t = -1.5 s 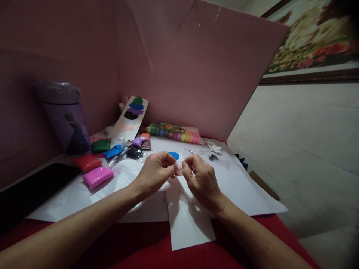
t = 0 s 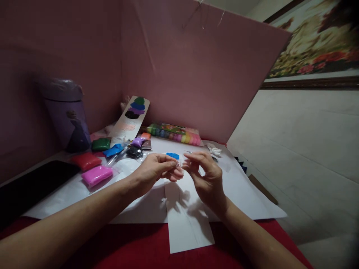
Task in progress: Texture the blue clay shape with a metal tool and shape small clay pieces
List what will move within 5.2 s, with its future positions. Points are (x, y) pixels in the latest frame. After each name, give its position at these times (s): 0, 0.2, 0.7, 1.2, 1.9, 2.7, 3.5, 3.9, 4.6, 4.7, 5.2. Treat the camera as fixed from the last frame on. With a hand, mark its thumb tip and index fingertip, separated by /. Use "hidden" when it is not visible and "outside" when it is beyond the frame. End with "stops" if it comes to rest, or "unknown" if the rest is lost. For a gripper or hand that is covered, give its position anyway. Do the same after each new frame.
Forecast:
clear bag of pale pink clay: (178, 168) (178, 173) (180, 170) (179, 171) (183, 167) (181, 164) (179, 166) (177, 168) (181, 176) (185, 179) (181, 181)
small piece of pale pink clay: (187, 159) (188, 158) (190, 156) (181, 164) (186, 162) (194, 155) hidden hidden hidden hidden hidden
left hand: (181, 163)/(181, 168) (183, 166)/(183, 173) (182, 163)/(185, 171) (182, 162)/(183, 171) (181, 161)/(182, 166) (179, 157)/(180, 160) (183, 162)/(177, 159) (177, 160)/(171, 161) (175, 162)/(177, 161) (175, 164)/(177, 163) (173, 168)/(175, 171)
right hand: (186, 166)/(183, 159) (183, 167)/(181, 167) (189, 160)/(189, 160) (184, 165)/(182, 165) (189, 161)/(188, 163) (197, 151)/(196, 152) (185, 163)/(186, 168) (192, 158)/(192, 164) (190, 159)/(191, 165) (190, 159)/(191, 165) (186, 162)/(187, 168)

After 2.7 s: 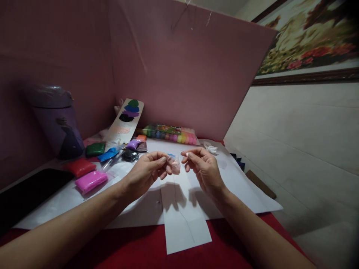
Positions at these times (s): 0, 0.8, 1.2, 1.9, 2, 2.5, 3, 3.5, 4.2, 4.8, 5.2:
clear bag of pale pink clay: (174, 165) (173, 167) (171, 169) (176, 177) (179, 179) (176, 181) (178, 176) (169, 170) (176, 173) (167, 176) (169, 180)
left hand: (172, 158)/(173, 161) (176, 162)/(171, 160) (170, 161)/(165, 162) (169, 163)/(171, 162) (169, 165)/(171, 164) (167, 169)/(170, 172) (171, 167)/(171, 163) (162, 160)/(164, 160) (167, 158)/(164, 162) (171, 165)/(168, 162) (171, 163)/(167, 166)
right hand: (189, 151)/(189, 152) (178, 163)/(180, 168) (185, 159)/(186, 164) (184, 159)/(185, 165) (184, 159)/(185, 165) (179, 162)/(181, 168) (183, 157)/(184, 162) (179, 161)/(176, 166) (177, 177)/(174, 175) (176, 166)/(175, 166) (176, 164)/(178, 168)

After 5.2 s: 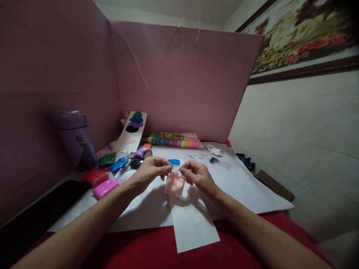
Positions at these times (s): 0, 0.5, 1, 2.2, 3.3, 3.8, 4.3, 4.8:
clear bag of pale pink clay: (175, 183) (174, 183) (175, 184) (175, 184) (176, 181) (135, 150) (132, 153) (132, 153)
small piece of pale pink clay: hidden hidden hidden hidden hidden (189, 164) (177, 171) (178, 171)
left hand: (175, 167)/(173, 171) (177, 169)/(174, 172) (178, 170)/(174, 174) (179, 171)/(174, 175) (176, 167)/(172, 175) (134, 149)/(131, 153) (179, 167)/(177, 175) (179, 169)/(177, 171)
right hand: (180, 168)/(182, 172) (178, 170)/(182, 173) (179, 172)/(182, 174) (180, 172)/(181, 175) (181, 167)/(186, 174) (186, 161)/(187, 160) (179, 171)/(180, 169) (177, 173)/(179, 174)

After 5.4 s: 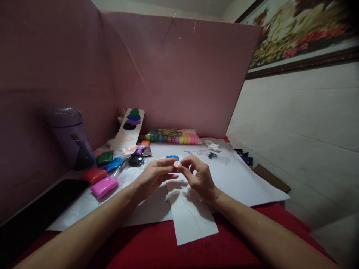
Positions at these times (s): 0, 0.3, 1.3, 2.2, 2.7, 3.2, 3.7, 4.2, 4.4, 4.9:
left hand: (177, 169)/(181, 161) (177, 168)/(178, 159) (178, 165)/(172, 170) (180, 171)/(177, 167) (179, 165)/(178, 169) (179, 168)/(176, 167) (180, 168)/(177, 165) (180, 168)/(175, 172) (179, 164)/(176, 173) (179, 168)/(177, 170)
right hand: (180, 166)/(180, 168) (180, 164)/(180, 165) (181, 166)/(180, 166) (180, 165)/(179, 169) (179, 168)/(178, 166) (177, 169)/(177, 169) (179, 165)/(177, 165) (175, 173)/(173, 168) (176, 171)/(175, 170) (176, 170)/(175, 171)

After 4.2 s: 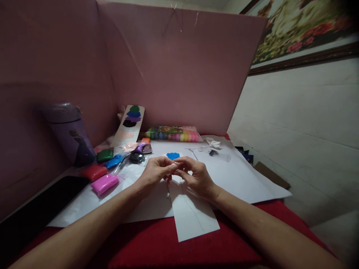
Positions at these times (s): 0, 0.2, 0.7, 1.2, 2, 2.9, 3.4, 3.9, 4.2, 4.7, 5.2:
left hand: (181, 164)/(176, 169) (180, 161)/(176, 170) (180, 165)/(178, 167) (177, 162)/(175, 161) (180, 163)/(178, 168) (174, 160)/(172, 161) (180, 164)/(180, 168) (178, 161)/(176, 169) (180, 164)/(178, 166) (177, 162)/(174, 163) (180, 164)/(181, 163)
right hand: (176, 170)/(174, 165) (177, 168)/(175, 167) (177, 167)/(176, 168) (179, 161)/(181, 160) (176, 167)/(176, 166) (179, 162)/(181, 161) (178, 165)/(175, 163) (175, 168)/(175, 166) (177, 166)/(177, 166) (178, 163)/(180, 165) (179, 161)/(176, 162)

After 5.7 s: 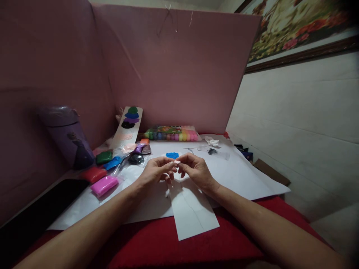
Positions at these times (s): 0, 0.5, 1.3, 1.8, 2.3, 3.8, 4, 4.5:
small piece of pale pink clay: (177, 162) (174, 163) (176, 162) (172, 161) (171, 161) (168, 157) (173, 163) (175, 163)
left hand: (179, 162)/(177, 166) (176, 162)/(171, 164) (178, 160)/(174, 163) (177, 163)/(175, 160) (176, 160)/(174, 159) (172, 156)/(170, 159) (174, 163)/(173, 162) (178, 165)/(178, 169)

